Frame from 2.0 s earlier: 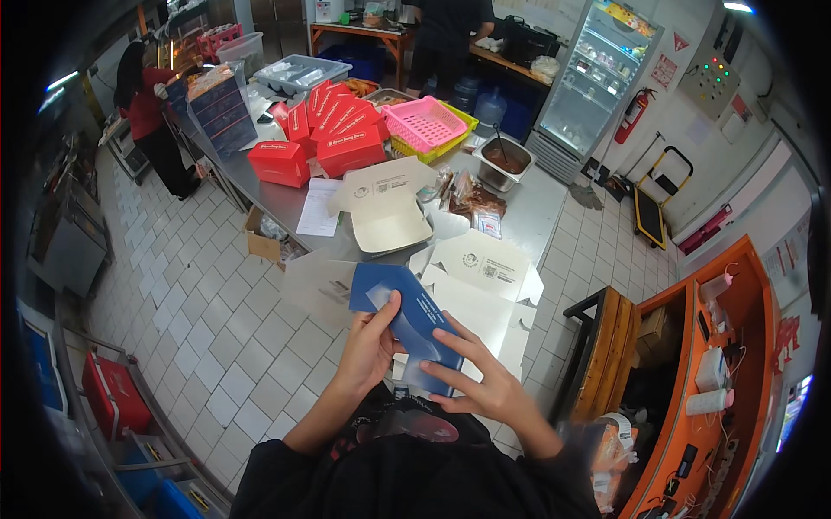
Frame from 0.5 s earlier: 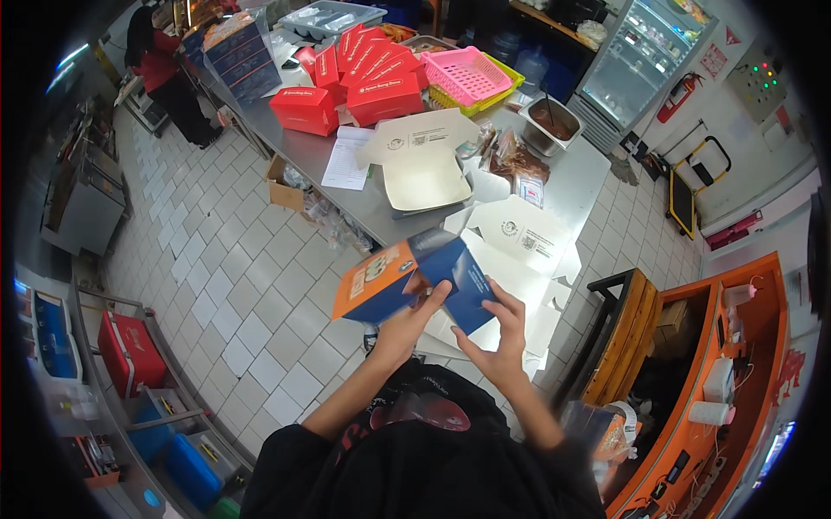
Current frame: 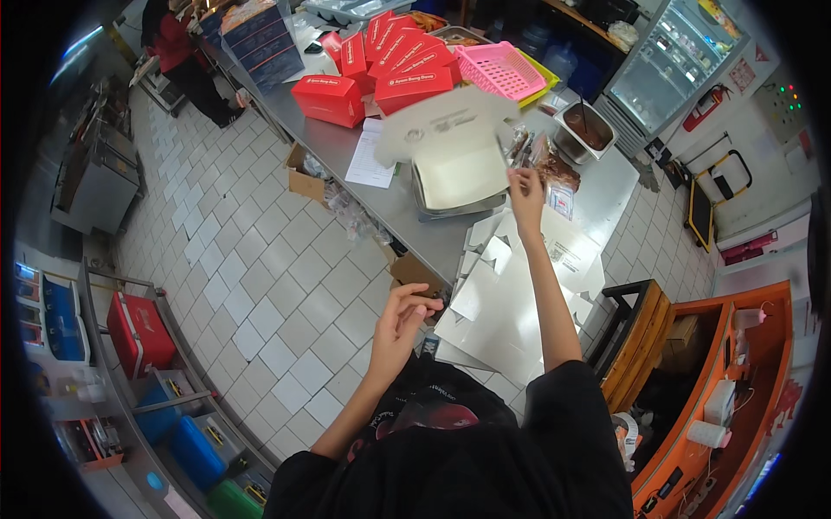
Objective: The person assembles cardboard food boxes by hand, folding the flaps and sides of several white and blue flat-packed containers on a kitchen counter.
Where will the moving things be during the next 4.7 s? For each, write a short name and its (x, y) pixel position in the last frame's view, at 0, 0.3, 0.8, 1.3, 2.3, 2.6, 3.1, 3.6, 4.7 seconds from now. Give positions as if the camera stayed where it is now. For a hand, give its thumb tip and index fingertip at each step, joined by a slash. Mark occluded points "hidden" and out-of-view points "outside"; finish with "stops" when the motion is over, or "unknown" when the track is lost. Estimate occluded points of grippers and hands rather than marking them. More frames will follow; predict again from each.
blue and white cardboard food box: (517, 293) (517, 293) (530, 297) (531, 312) (655, 333) (634, 390) (615, 445) (610, 451) (603, 421)
left hand: (424, 308)/(427, 287) (430, 315)/(424, 298) (435, 296)/(444, 296) (445, 281)/(469, 289) (599, 345)/(602, 321) (577, 411)/(616, 354) (549, 408)/(604, 402) (557, 415)/(614, 403) (590, 386)/(602, 339)
right hand: (508, 177)/(516, 173) (496, 254)/(513, 233) (511, 348)/(502, 331) (494, 377)/(482, 357) (579, 411)/(581, 410) (581, 416)/(580, 414) (617, 451)/(606, 432) (607, 448)/(596, 445) (591, 459)/(596, 451)

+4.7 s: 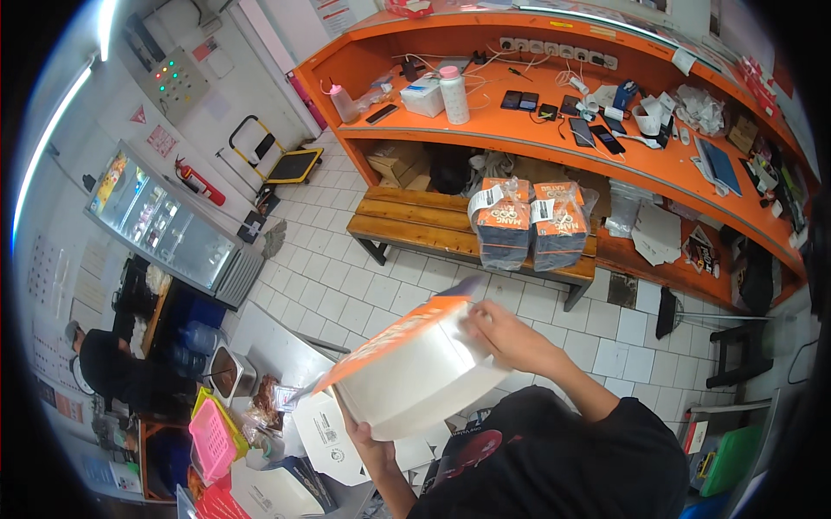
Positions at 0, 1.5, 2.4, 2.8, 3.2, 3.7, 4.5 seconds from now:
blue and white cardboard food box: (413, 367) (355, 419) (333, 406) (320, 413) (321, 439) (331, 495) outside
left hand: (369, 419)/(348, 386) (323, 446)/(333, 412) (298, 443)/(303, 425) (301, 452)/(307, 456) (341, 445)/(345, 451) (352, 492)/(349, 486) outside
right hand: (465, 347)/(462, 334) (400, 465)/(355, 458) (404, 422)/(371, 406) (406, 404)/(368, 416) (390, 419)/(356, 425) (388, 471)/(356, 478) (289, 459)/(281, 453)

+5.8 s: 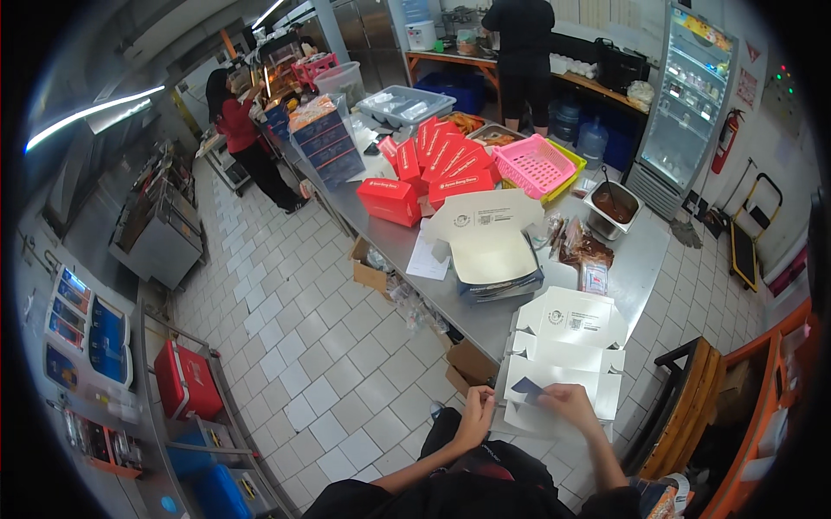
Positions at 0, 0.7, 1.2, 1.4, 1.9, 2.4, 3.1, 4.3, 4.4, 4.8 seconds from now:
blue and white cardboard food box: (566, 361) (571, 358) (610, 340) (567, 381) (543, 368) (552, 358) (487, 351) (544, 365) (547, 363) (577, 349)
left hand: (491, 397)/(490, 391) (533, 414)/(543, 370) (544, 400)/(548, 352) (525, 407)/(531, 374) (502, 383)/(503, 362) (492, 362)/(511, 349) (424, 337)/(457, 315) (470, 367)/(467, 356) (485, 375)/(477, 353) (504, 382)/(505, 362)
right hand: (542, 399)/(543, 396) (583, 393)/(579, 380) (617, 430)/(616, 419) (589, 419)/(589, 409) (568, 392)/(590, 354) (580, 400)/(604, 346) (528, 407)/(523, 401) (570, 403)/(567, 393) (566, 397)/(567, 386) (593, 398)/(580, 385)

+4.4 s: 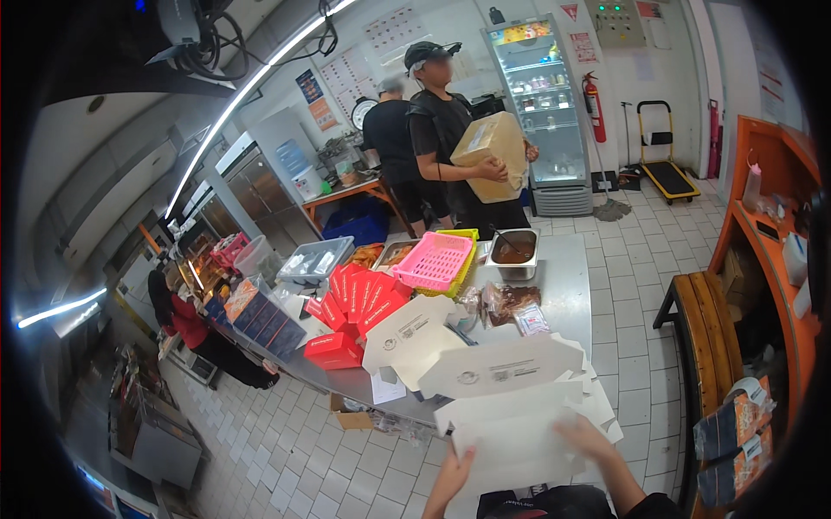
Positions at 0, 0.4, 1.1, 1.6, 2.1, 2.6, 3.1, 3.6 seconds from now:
blue and white cardboard food box: (510, 413) (526, 388) (559, 400) (559, 393) (554, 396) (563, 416) (547, 428) (674, 485)
left hand: (474, 448)/(462, 435) (492, 445)/(487, 430) (536, 454)/(529, 437) (532, 419)/(531, 404) (529, 421)/(527, 405) (550, 480)/(542, 462) outside/(531, 466) outside/(628, 502)
right hand: (554, 425)/(555, 416) (580, 410)/(566, 408) (588, 451)/(606, 426) (558, 492)/(558, 471) (547, 498)/(551, 490) (561, 514)/(565, 513) (543, 507)/(546, 499) (688, 497)/(665, 510)

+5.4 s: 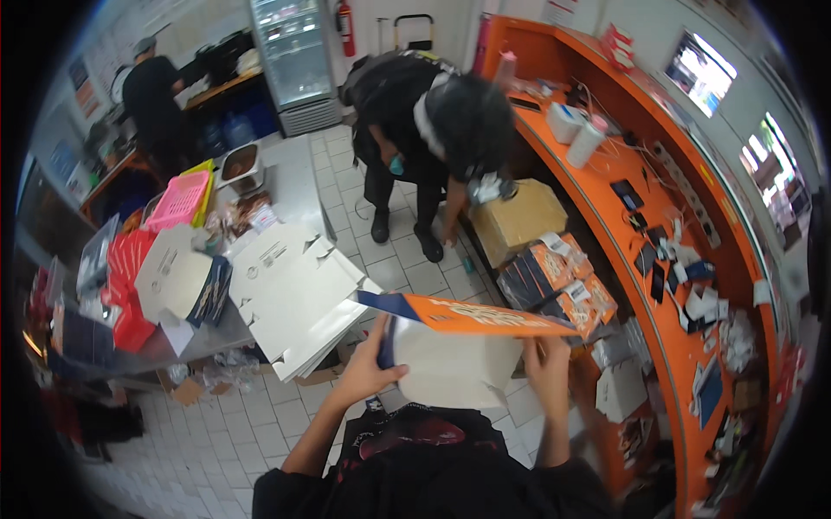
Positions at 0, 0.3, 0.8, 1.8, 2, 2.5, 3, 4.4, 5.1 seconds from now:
blue and white cardboard food box: (457, 344) (458, 375) (444, 398) (489, 389) (484, 379) (457, 360) (471, 352) (487, 357) (452, 370)
left hand: (414, 371)/(391, 302) (390, 377)/(387, 332) (399, 436)/(388, 422) (440, 373)/(451, 364) (447, 363)/(453, 350) (428, 339)/(438, 328) (429, 342)/(449, 338) (444, 354)/(450, 350) (398, 386)/(403, 374)
right hand: (518, 341)/(519, 333) (543, 374)/(528, 377) (463, 408)/(464, 393) (501, 436)/(529, 378) (495, 416)/(514, 376) (470, 397)/(474, 368) (490, 376)/(508, 338) (489, 381)/(511, 350) (445, 410)/(453, 375)

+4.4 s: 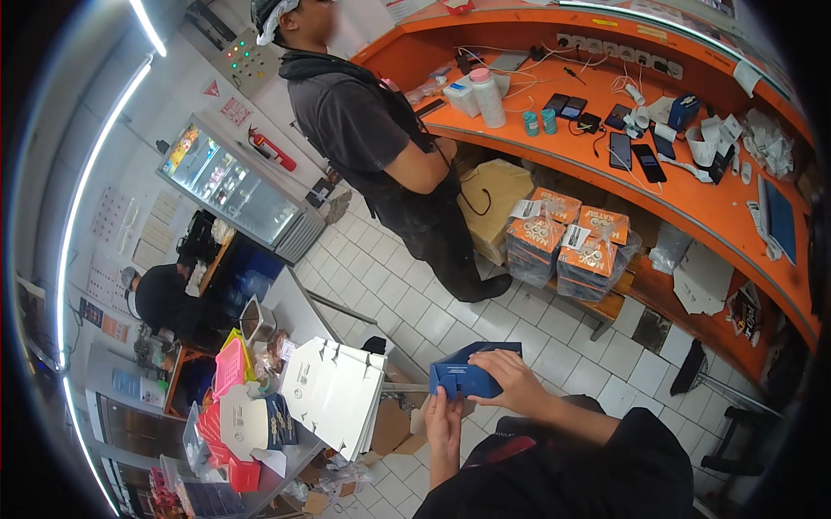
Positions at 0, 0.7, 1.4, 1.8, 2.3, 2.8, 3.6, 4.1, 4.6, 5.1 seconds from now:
blue and white cardboard food box: (465, 376) (445, 400) (435, 407) (452, 379) (434, 394) (239, 415) stops
blue and white cardboard food box: (331, 393) (331, 393) (331, 393) (331, 393) (331, 393) (331, 393) (331, 388) (307, 383) (309, 382) (374, 364)
left hand: (436, 389)/(444, 382) (423, 430)/(430, 417) (418, 417)/(432, 404) (443, 384)/(443, 375) (417, 415)/(407, 417) (239, 441)/(242, 446) (308, 465)/(303, 461) (322, 452)/(324, 445) (338, 427)/(332, 419) (343, 392)/(355, 381)
right hand: (474, 398)/(475, 362) (446, 439)/(431, 409) (449, 421)/(445, 384) (467, 392)/(475, 361) (449, 356)/(448, 346) (373, 373)/(371, 362) (380, 412)/(370, 410) (333, 402)/(324, 397) (345, 397)/(328, 396) (437, 377)/(408, 374)

